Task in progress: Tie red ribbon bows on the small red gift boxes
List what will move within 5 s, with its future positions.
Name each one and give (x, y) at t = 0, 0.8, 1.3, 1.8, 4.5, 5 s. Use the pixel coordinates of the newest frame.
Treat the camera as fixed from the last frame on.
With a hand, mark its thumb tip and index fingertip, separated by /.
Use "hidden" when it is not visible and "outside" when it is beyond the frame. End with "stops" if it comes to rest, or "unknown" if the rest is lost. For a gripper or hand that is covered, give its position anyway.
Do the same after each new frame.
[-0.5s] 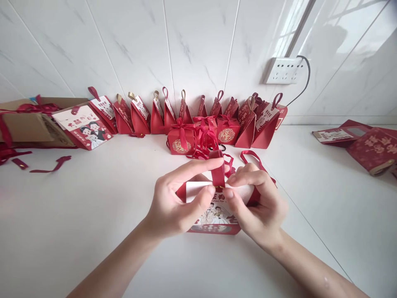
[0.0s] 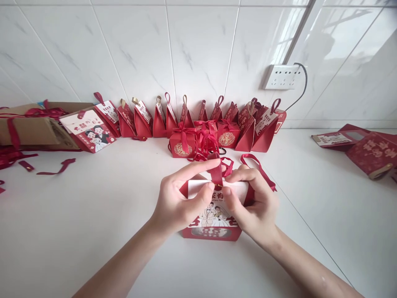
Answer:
red triangular gift box with white wedding-couple flap and window: (213, 210) (241, 171) (238, 174) (232, 172) (234, 182) (230, 181)
left hand: (215, 183)/(219, 161) (223, 187)/(208, 158) (220, 195)/(202, 160) (217, 187)/(206, 165) (221, 208)/(210, 172) (216, 200)/(207, 176)
right hand: (224, 185)/(228, 183) (283, 145)/(277, 154) (278, 151)/(271, 150) (273, 146)/(266, 157) unknown

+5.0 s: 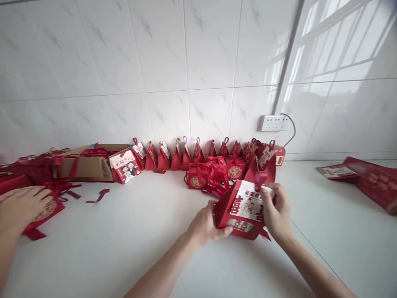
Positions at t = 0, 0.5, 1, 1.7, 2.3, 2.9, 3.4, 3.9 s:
red triangular gift box with white wedding-couple flap and window: (242, 209) (240, 208) (242, 209) (243, 210) (242, 210) (227, 188) (166, 170) (234, 212)
left hand: (232, 228)/(222, 206) (231, 227)/(222, 206) (232, 228)/(222, 206) (233, 229)/(222, 207) (232, 229)/(224, 207) (223, 209)/(213, 197) (186, 185)/(176, 184) (225, 212)/(216, 194)
right hand: (262, 187)/(261, 192) (261, 186)/(261, 193) (261, 186)/(260, 193) (261, 188)/(261, 194) (261, 188)/(261, 194) (242, 201)/(262, 176) (234, 208)/(244, 183) (250, 194)/(250, 203)

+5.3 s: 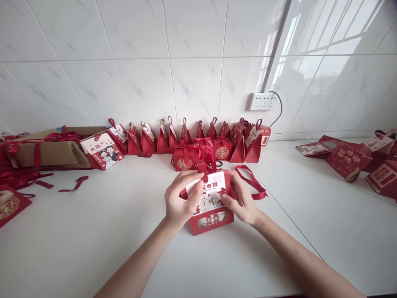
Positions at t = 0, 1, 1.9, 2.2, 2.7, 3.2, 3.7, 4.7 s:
red triangular gift box with white wedding-couple flap and window: (210, 203) (215, 211) (214, 207) (235, 169) (226, 179) (230, 186) (215, 160) (221, 174)
left hand: (201, 182)/(205, 176) (210, 188)/(218, 183) (206, 184)/(205, 168) (212, 187)/(198, 166) (213, 194)/(197, 167) (216, 204)/(201, 171) (201, 181)/(200, 167) (196, 172)/(214, 186)
right hand: (220, 193)/(217, 176) (221, 186)/(222, 187) (223, 185)/(223, 175) (261, 160)/(258, 161) (257, 166)/(247, 162) (257, 170)/(243, 169) (241, 174)/(231, 170) (235, 171)/(236, 177)

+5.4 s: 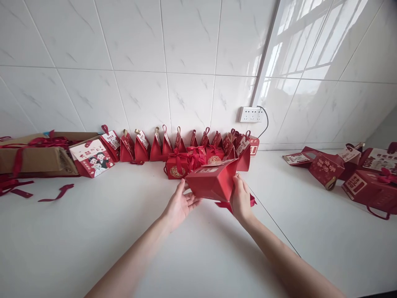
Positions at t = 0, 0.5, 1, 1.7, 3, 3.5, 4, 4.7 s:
red triangular gift box with white wedding-couple flap and window: (214, 180) (218, 180) (213, 178) (207, 175) (201, 164) (200, 164) (201, 163) (199, 172)
left hand: (185, 178)/(195, 184) (209, 205)/(208, 186) unknown

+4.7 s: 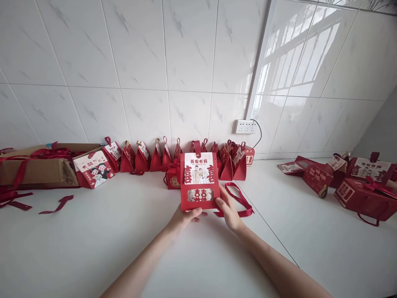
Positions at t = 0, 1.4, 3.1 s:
red triangular gift box with white wedding-couple flap and window: (199, 181) (201, 181) (210, 188)
left hand: (205, 206)/(205, 200) (205, 209)/(206, 204) (206, 216)/(189, 194)

